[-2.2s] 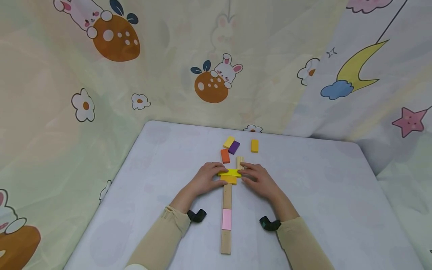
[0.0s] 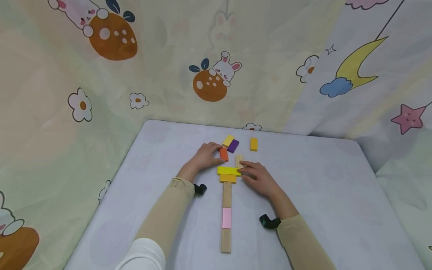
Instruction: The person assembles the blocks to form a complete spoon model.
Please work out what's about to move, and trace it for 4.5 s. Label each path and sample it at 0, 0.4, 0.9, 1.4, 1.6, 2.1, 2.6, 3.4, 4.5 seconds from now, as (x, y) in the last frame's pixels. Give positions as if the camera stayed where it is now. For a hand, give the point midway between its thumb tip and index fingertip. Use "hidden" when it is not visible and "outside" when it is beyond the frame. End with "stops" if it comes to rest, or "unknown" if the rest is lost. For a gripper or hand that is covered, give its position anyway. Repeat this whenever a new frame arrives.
left hand: (225, 154) (224, 156) (220, 158) (220, 156) (219, 156) (219, 157) (221, 158) (223, 170) (223, 170)

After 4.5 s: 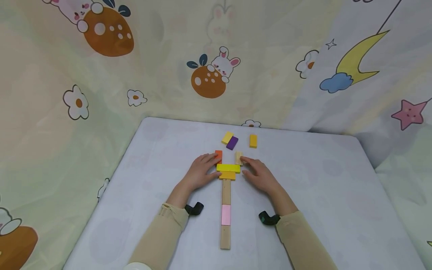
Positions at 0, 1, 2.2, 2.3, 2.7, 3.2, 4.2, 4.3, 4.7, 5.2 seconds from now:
golden-yellow block: (253, 141) (253, 140) (253, 141) (253, 141) (243, 146) (229, 156) (229, 160) stops
right hand: (243, 165) (256, 141) (257, 142) (257, 142) (247, 146) (232, 158) stops

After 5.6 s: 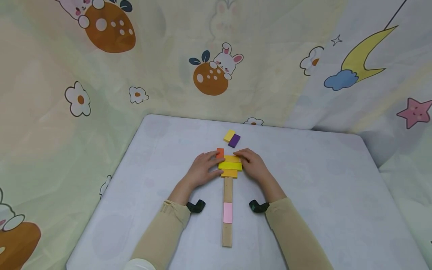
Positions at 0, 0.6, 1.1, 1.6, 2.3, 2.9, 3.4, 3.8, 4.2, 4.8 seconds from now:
purple block: (234, 141) (234, 141) (234, 141) (234, 141) (237, 142) (238, 143) (237, 143) (233, 148) (231, 151) (231, 151)
right hand: (238, 156) (240, 155) (245, 149) (244, 138) (244, 138) (243, 142) (242, 142) (236, 147) (235, 150) (235, 151)

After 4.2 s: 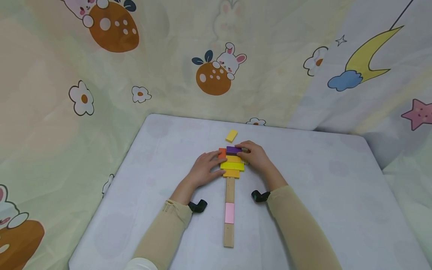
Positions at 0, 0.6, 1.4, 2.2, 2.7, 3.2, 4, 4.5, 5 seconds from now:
right hand: (237, 151) (237, 151) (239, 151) (239, 151) (239, 151) (242, 147) (237, 135) stops

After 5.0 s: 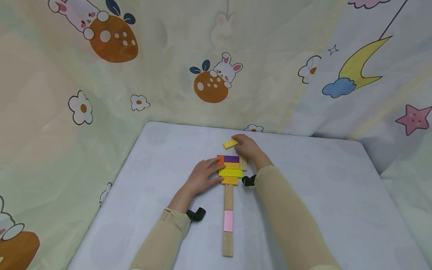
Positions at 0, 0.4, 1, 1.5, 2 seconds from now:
pale yellow block: (230, 144) (230, 144) (232, 149) (232, 152) (231, 153)
right hand: (235, 142) (234, 144) (236, 149) stops

